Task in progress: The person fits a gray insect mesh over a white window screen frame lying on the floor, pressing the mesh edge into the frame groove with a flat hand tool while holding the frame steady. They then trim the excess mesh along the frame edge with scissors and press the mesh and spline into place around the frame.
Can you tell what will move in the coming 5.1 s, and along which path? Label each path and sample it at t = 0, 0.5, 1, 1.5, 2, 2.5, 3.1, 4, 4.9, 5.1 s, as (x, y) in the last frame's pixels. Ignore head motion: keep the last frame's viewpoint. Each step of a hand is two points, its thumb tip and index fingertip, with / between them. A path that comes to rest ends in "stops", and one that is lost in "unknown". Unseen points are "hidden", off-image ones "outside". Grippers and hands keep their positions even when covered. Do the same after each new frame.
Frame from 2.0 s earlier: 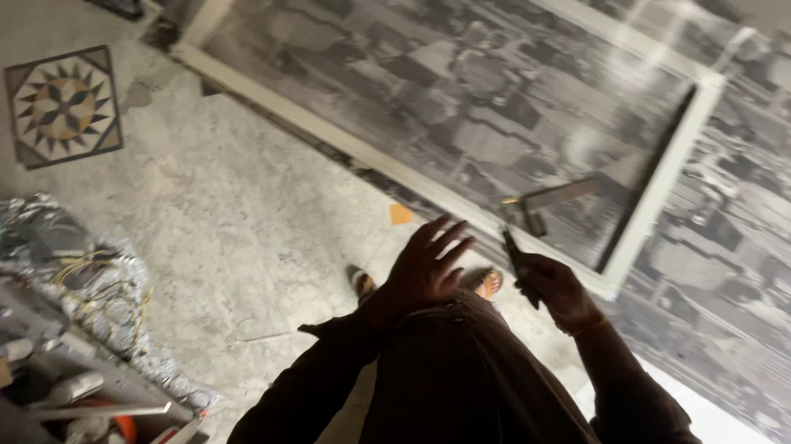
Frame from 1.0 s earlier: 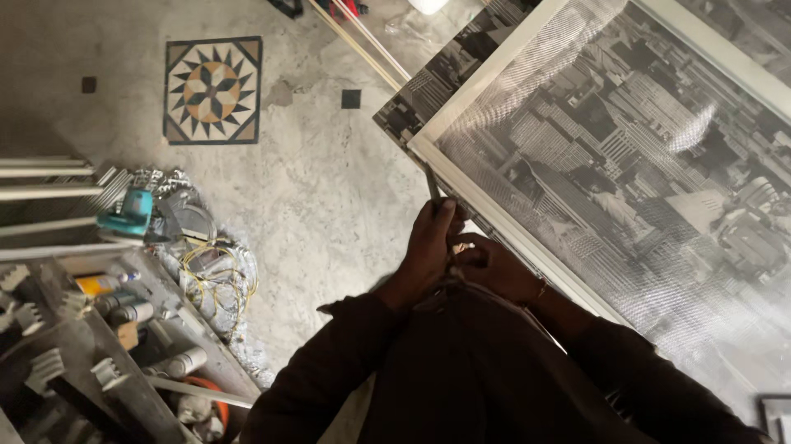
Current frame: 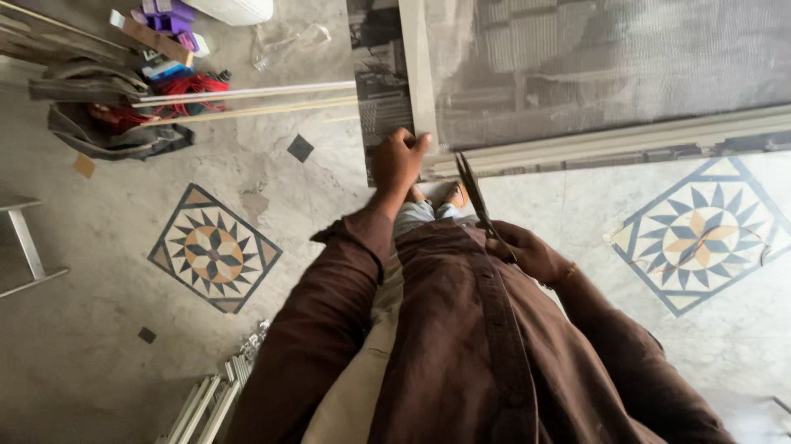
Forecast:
large brass-handled scissors: (480, 206) (451, 208) (438, 200) (432, 198) (431, 195) (429, 173) (426, 168) (429, 157) (425, 138) (426, 138)
left hand: (430, 136)/(413, 146) (425, 148)/(412, 155) (420, 146)/(410, 158) (418, 145)/(410, 156) (415, 145)/(410, 158) (413, 146)/(413, 155) (412, 146)/(411, 156) (403, 139)/(403, 151) (412, 108)/(398, 115) (412, 99)/(405, 110)
right hand: (490, 241)/(476, 227) (467, 237)/(448, 232) (446, 233)/(429, 222) (437, 230)/(424, 219) (436, 229)/(426, 214) (437, 206)/(422, 198) (431, 202)/(419, 189) (435, 186)/(433, 196) (428, 171)/(429, 179) (428, 173)/(429, 180)

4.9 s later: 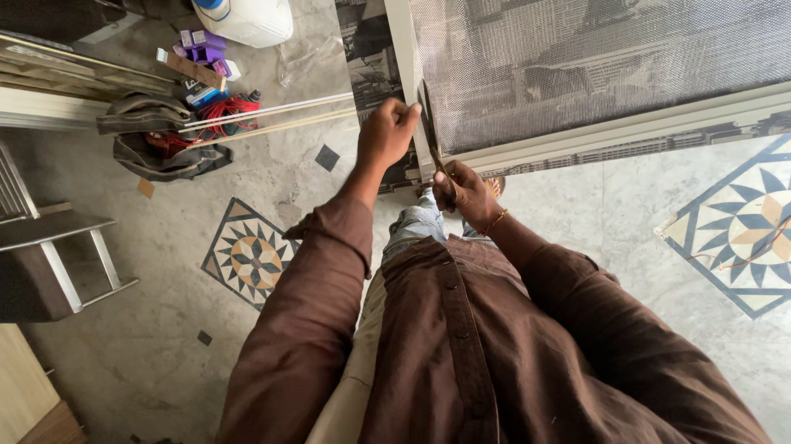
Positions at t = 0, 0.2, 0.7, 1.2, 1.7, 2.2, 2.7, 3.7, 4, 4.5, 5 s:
large brass-handled scissors: (433, 141) (434, 140) (433, 141) (432, 126) (433, 131) (436, 134) (431, 94) (428, 88) (431, 86) (431, 71) (425, 41)
narrow strip of gray mesh: hidden hidden hidden hidden hidden hidden hidden hidden (457, 137) (420, 110) (419, 104)
left hand: (419, 110)/(407, 119) (420, 101)/(415, 113) (417, 105)/(420, 119) (422, 114)/(426, 127) (423, 117)/(427, 131) (419, 76)/(416, 92) (415, 79)/(419, 97) (412, 77)/(416, 96) (417, 48)/(404, 68) (404, 32)/(409, 51) (407, 32)/(413, 53)
right hand: (437, 175)/(440, 182) (438, 176)/(441, 183) (438, 174)/(439, 183) (436, 160)/(438, 173) (437, 170)/(442, 178) (437, 174)/(443, 180) (437, 128)/(438, 144) (431, 128)/(439, 136) (430, 133)/(438, 134) (437, 103)/(442, 119) (431, 70)/(437, 90)

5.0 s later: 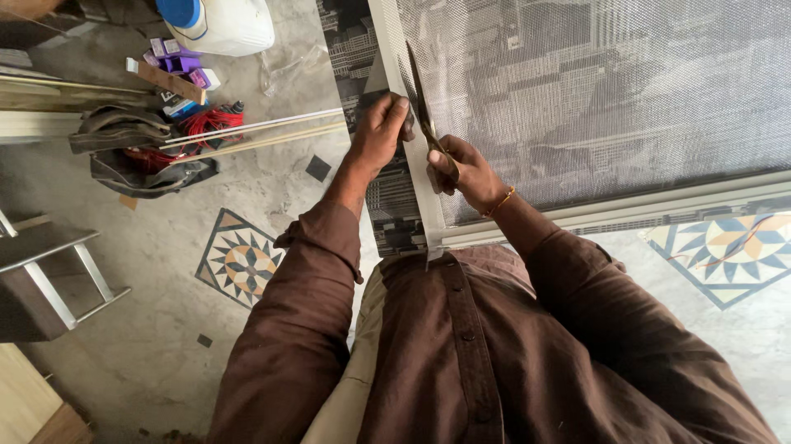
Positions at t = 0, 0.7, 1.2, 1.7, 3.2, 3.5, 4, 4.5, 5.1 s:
large brass-handled scissors: (424, 118) (418, 115) (420, 101) (418, 101) (406, 53) (404, 51) (406, 51) (399, 6) outside
narrow strip of gray mesh: (418, 173) (403, 156) (400, 139) (403, 140) (390, 151) (389, 147) (380, 142) (369, 137) (366, 135)
left hand: (404, 100)/(409, 118) (396, 101)/(403, 118) (397, 102)/(405, 117) (398, 106)/(406, 121) (376, 110)/(383, 127) (375, 110)/(383, 128) (369, 111)/(378, 131) (355, 112)/(364, 132) (355, 116)/(363, 134)
right hand: (432, 152)/(436, 161) (425, 154)/(430, 161) (431, 125)/(429, 141) (426, 126)/(419, 138) (413, 74)/(415, 97) (410, 79)/(412, 98) (404, 86)/(416, 99) (403, 26)/(409, 56) (393, 21)/(403, 47)

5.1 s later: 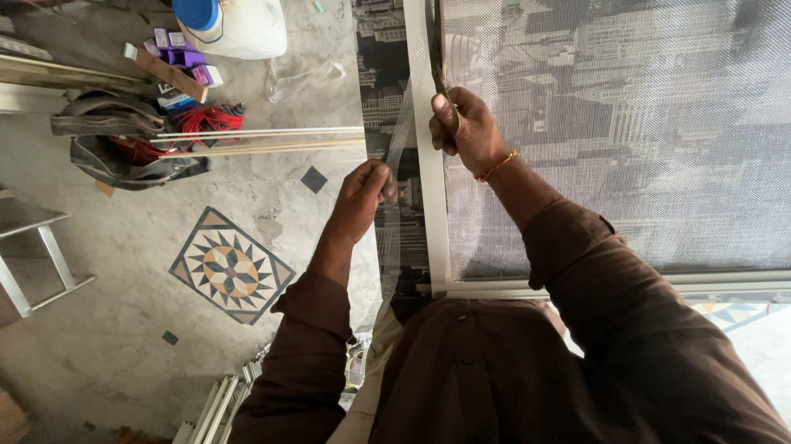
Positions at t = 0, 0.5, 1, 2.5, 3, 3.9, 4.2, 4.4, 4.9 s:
large brass-handled scissors: (439, 72) (439, 50) (436, 44) outside outside outside outside outside (418, 240)
narrow strip of gray mesh: (391, 185) (390, 182) (388, 180) (385, 177) (384, 175) (379, 179) (373, 180) hidden hidden
left hand: (383, 167)/(388, 185) (383, 170)/(389, 187) (380, 170)/(385, 187) (378, 178)/(383, 194) (377, 178)/(382, 195) (371, 180)/(377, 199) (363, 185)/(368, 202) (313, 192)/(320, 200) (354, 230)/(354, 209)
right hand: (438, 96)/(438, 112) (442, 77)/(439, 100) (436, 74)/(436, 91) outside/(434, 11) outside outside outside outside/(437, 10) (445, 271)/(454, 252)

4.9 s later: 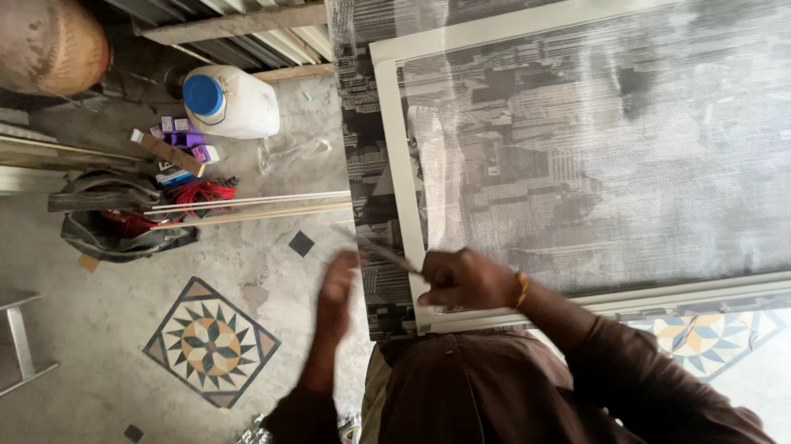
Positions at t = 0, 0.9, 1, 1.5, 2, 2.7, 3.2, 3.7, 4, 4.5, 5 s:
large brass-handled scissors: (398, 260) (518, 355) (542, 367) (750, 435) outside outside outside outside stops
white window screen frame with gray mesh: (618, 158) (618, 158) (618, 158) (618, 158) (618, 158) (618, 158) (618, 158) (618, 158) (618, 158) (641, 142) (626, 135)
left hand: (342, 274)/(342, 256) (525, 372)/(524, 342) (546, 382)/(548, 351) outside/(740, 424) outside outside outside outside outside outside (757, 254)/(752, 265)
right hand: (426, 298)/(433, 281) (512, 395)/(517, 359) (530, 403)/(535, 368) outside/(722, 414) outside outside outside outside outside outside outside

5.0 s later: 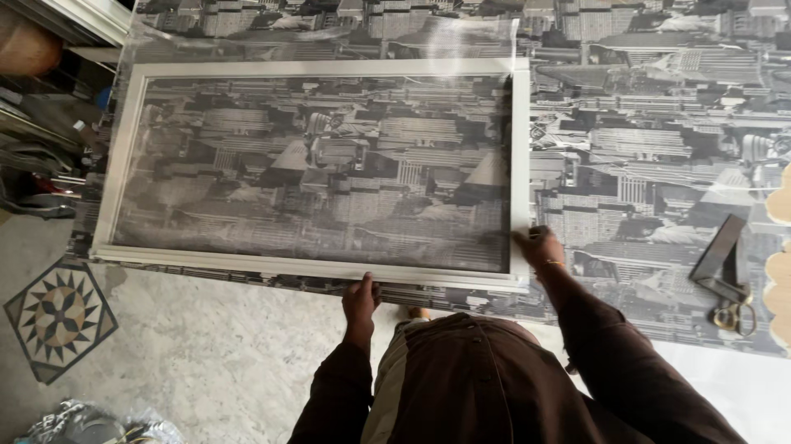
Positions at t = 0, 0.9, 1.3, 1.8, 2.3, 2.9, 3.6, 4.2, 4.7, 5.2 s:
white window screen frame with gray mesh: (315, 170) (385, 203) (473, 198) (482, 223) (408, 242) (387, 223) (406, 200) (384, 195) (322, 197) (325, 186)
left hand: (369, 270)/(375, 283) (375, 310)/(379, 303) (429, 311)/(428, 312) (471, 425)/(446, 397) (320, 429)/(307, 406) (262, 376)/(257, 384) (281, 377)/(266, 359) (215, 387)/(230, 373) (112, 354)/(122, 344) (111, 310)/(125, 297)
right hand: (511, 232)/(529, 232) (599, 331)/(594, 316) (634, 415)/(633, 393) outside/(542, 438) (619, 390)/(596, 379) (527, 378)/(516, 372) (368, 417)/(366, 380) (346, 337)/(338, 322) (523, 252)/(518, 233) (503, 249)/(496, 244)

